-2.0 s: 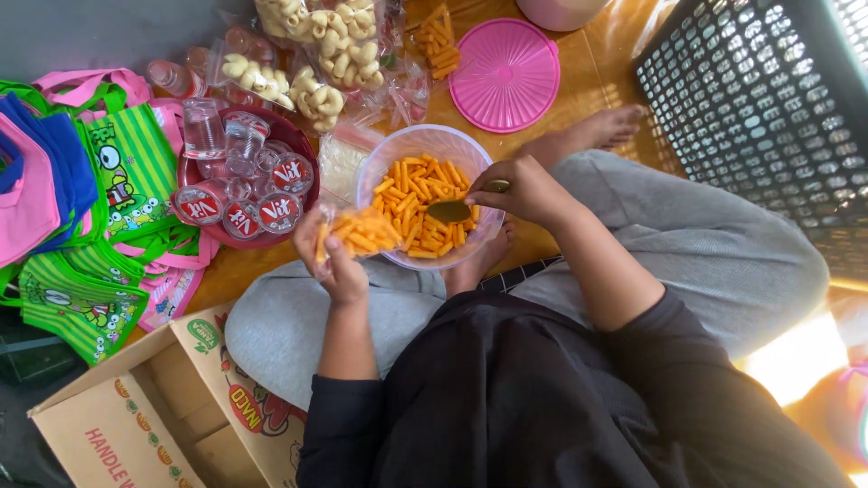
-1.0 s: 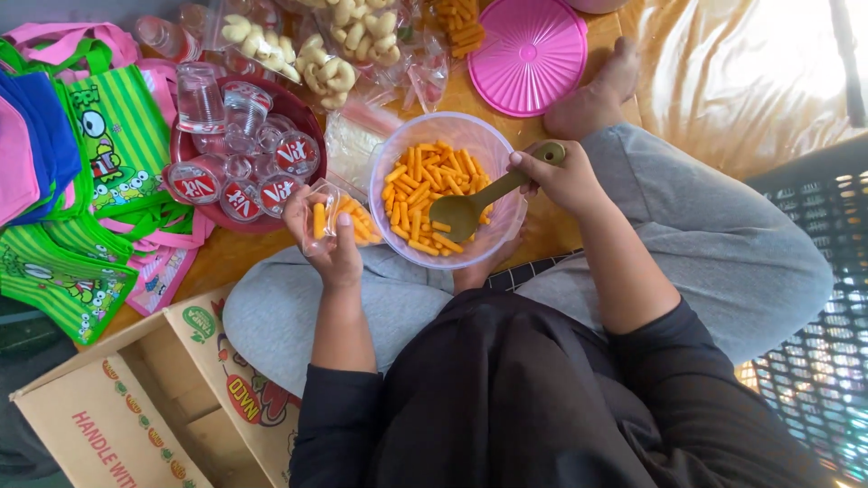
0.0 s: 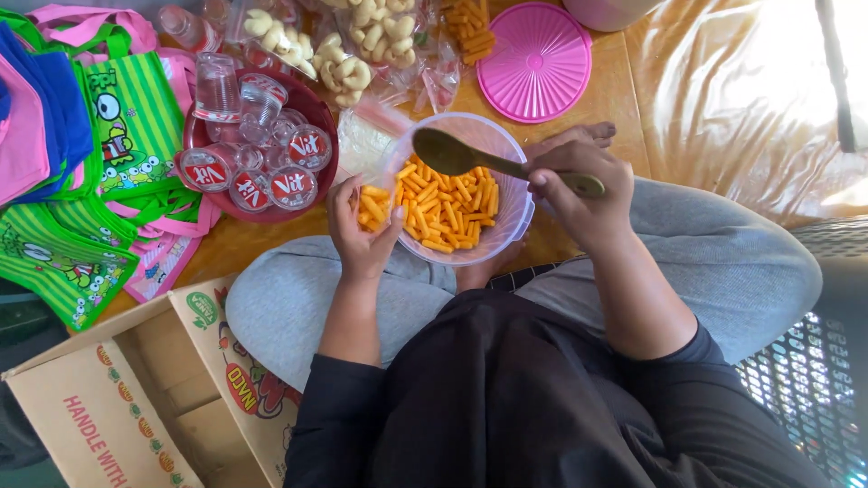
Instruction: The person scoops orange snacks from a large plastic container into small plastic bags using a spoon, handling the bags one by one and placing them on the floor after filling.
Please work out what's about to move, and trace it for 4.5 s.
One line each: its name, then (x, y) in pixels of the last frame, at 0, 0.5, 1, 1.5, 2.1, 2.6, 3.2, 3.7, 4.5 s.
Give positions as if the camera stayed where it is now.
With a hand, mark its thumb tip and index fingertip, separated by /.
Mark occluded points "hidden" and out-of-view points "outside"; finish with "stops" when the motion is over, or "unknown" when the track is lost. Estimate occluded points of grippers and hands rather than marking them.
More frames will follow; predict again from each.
olive green plastic spoon: (502, 164) (481, 208) (513, 161) (477, 184) (485, 208) (505, 192) (497, 198) (472, 188) (481, 171)
right hand: (523, 170)/(523, 167) (504, 178)/(505, 189) (571, 129)/(545, 149) (520, 215)/(507, 200) (497, 194)/(503, 192) (540, 145)/(535, 163) (528, 155)/(524, 169) (491, 183)/(493, 182) (532, 173)/(518, 169)

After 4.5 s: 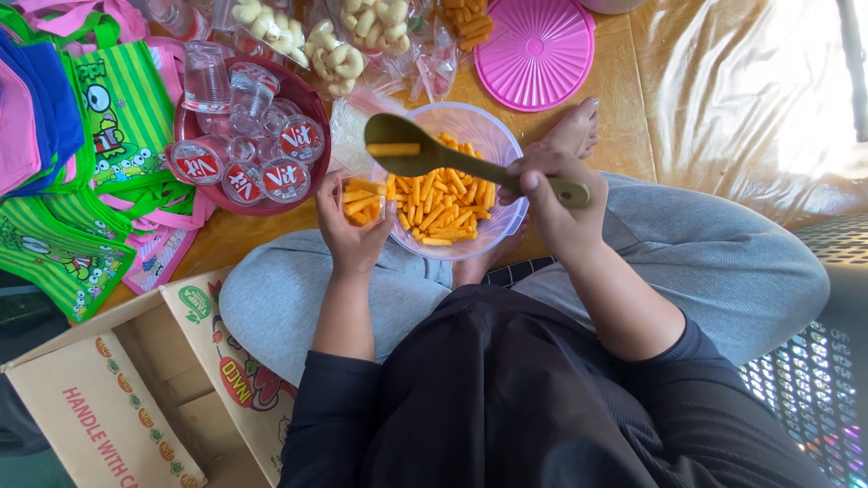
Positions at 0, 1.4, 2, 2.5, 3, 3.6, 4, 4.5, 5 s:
olive green plastic spoon: (472, 165) hidden hidden (495, 133) stops
small clear bag filled with orange snacks: (362, 201) (445, 182) (458, 178) (458, 191) (460, 200) (450, 206) (443, 223) (431, 221) (428, 213)
left hand: (396, 200)/(341, 172) (473, 216)/(408, 118) (480, 213)/(460, 167) (477, 233)/(456, 168) (476, 217)/(457, 163) (476, 229)/(447, 154) (451, 209)/(447, 180) (437, 201)/(436, 193) (420, 194)/(414, 188)
right hand: (524, 167)/(510, 163) (470, 153)/(473, 127) (482, 170)/(483, 139) (484, 170)/(480, 148) (470, 188)/(466, 168) (455, 210)/(444, 188) (449, 195)/(448, 192) (455, 187)/(450, 162) (452, 182)/(450, 172)

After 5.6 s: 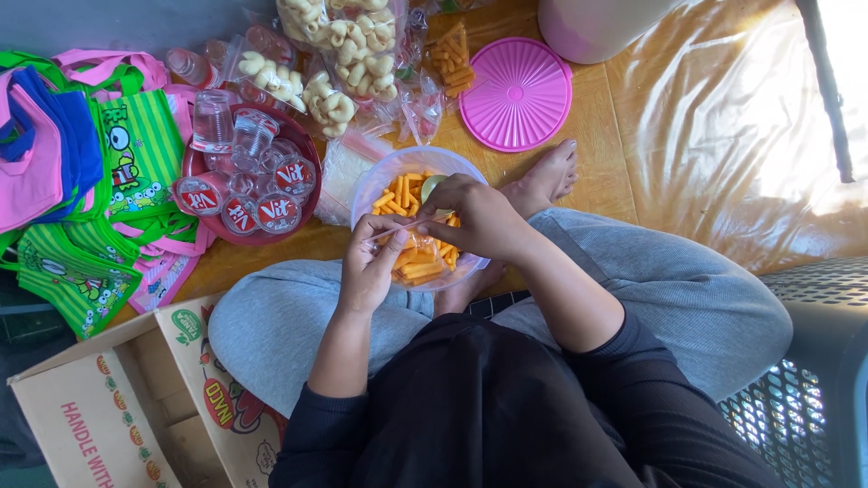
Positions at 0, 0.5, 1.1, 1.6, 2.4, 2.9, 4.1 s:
small clear bag filled with orange snacks: (419, 253) (425, 252) (423, 245) (424, 248) (461, 257) (441, 44) (441, 44)
left hand: (407, 236)/(403, 232) (407, 235)/(405, 229) (396, 232)/(398, 227) (402, 233)/(403, 236) (403, 252)/(410, 248) (355, 188)/(357, 184) (381, 197)/(371, 185)
right hand: (422, 229)/(428, 219) (412, 229)/(419, 220) (412, 223)/(419, 217) (409, 226)/(420, 222) (472, 220)/(487, 233) (484, 180)/(474, 152) (467, 200)/(460, 186)

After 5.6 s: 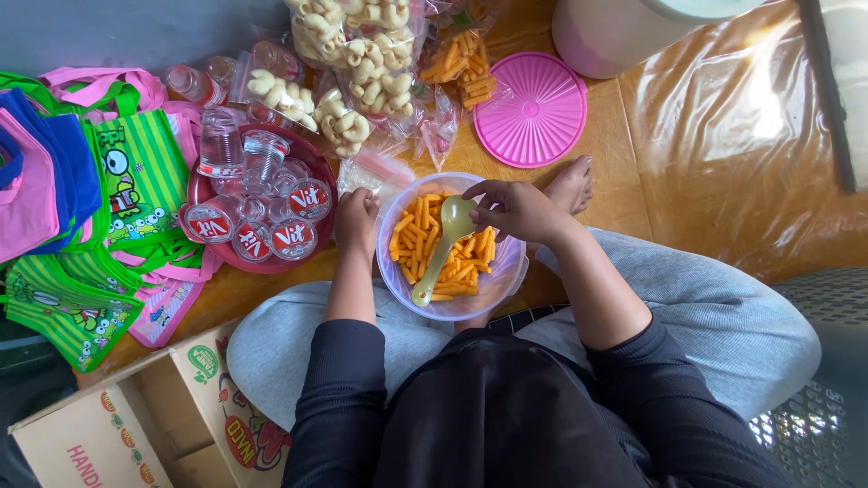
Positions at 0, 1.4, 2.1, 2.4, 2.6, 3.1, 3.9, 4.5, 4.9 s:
small clear zip bag: (369, 179) (395, 245) (390, 253) (388, 250) (412, 258) (421, 277) (428, 307) (443, 348) (392, 312)
left hand: (377, 200)/(375, 199) (353, 243)/(335, 222) (322, 249)/(333, 257) (327, 248)/(322, 251) (358, 259)/(317, 231) (445, 306)/(426, 245) (446, 336)/(442, 282) (463, 409)/(451, 322) (414, 343)/(413, 289)
right hand: (477, 214)/(468, 197) (439, 234)/(454, 257) (441, 243)/(440, 231) (443, 244)/(441, 199) (446, 244)/(442, 215) (440, 269)/(439, 242) (445, 310)/(433, 301) (457, 369)/(457, 357) (446, 275)/(427, 255)

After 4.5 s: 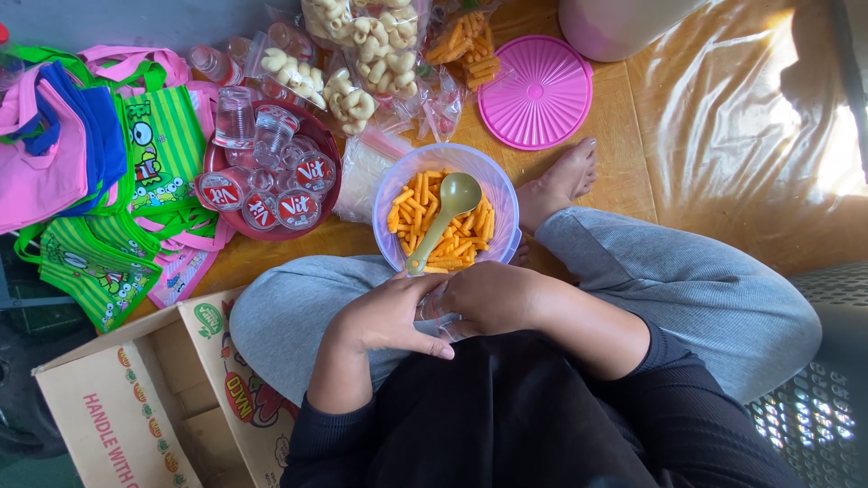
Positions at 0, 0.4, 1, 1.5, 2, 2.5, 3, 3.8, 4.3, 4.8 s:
olive green plastic spoon: (441, 224) (441, 224) (472, 193) (476, 211) (475, 208) (470, 207) (457, 207) (468, 202) (476, 189) (463, 202)
small clear zip bag: (437, 306) (389, 270) (365, 230) (386, 231) (386, 233) (387, 231) (382, 228) (380, 229) (377, 225) (371, 225)
left hand: (452, 361)/(446, 285) (409, 300)/(410, 249) (398, 241)/(366, 198) (414, 244)/(383, 198) (414, 249)/(384, 198) (415, 250)/(384, 201) (410, 246)/(380, 198) (407, 242)/(380, 198) (407, 240)/(368, 195) (402, 235)/(363, 194)
right hand: (449, 326)/(450, 318) (441, 233)/(424, 215) (468, 191)/(469, 180) (496, 189)/(494, 185) (508, 174)/(505, 174) (497, 231)/(501, 215) (471, 196)/(471, 190) (499, 166)/(496, 169) (522, 187)/(523, 182) (477, 202)/(481, 200)

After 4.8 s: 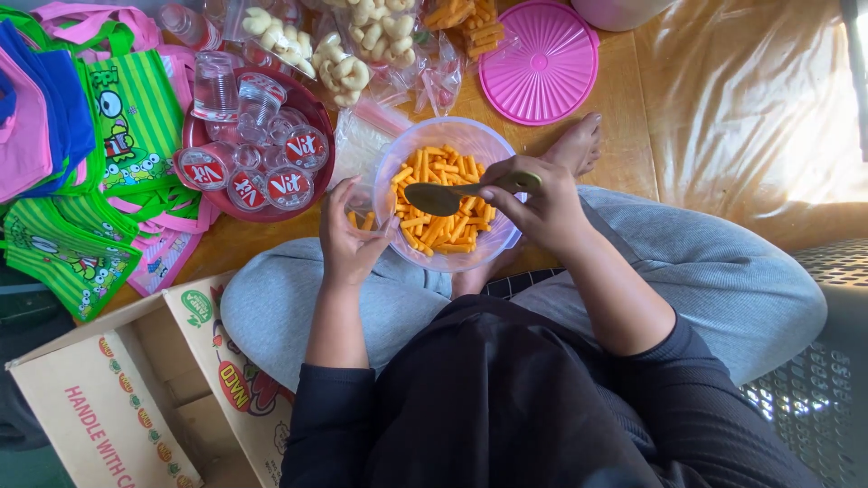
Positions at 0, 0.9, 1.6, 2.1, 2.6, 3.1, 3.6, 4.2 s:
olive green plastic spoon: (471, 190) (462, 189) (483, 198) (495, 182) (475, 212) (489, 179) (465, 203) (445, 219)
right hand: (481, 187)/(486, 185) (488, 157)/(485, 160) (504, 208)/(504, 197) (516, 171)/(512, 166) (484, 197)/(484, 191) (532, 138)/(527, 144) (497, 231)/(498, 218) (450, 217)/(451, 210)

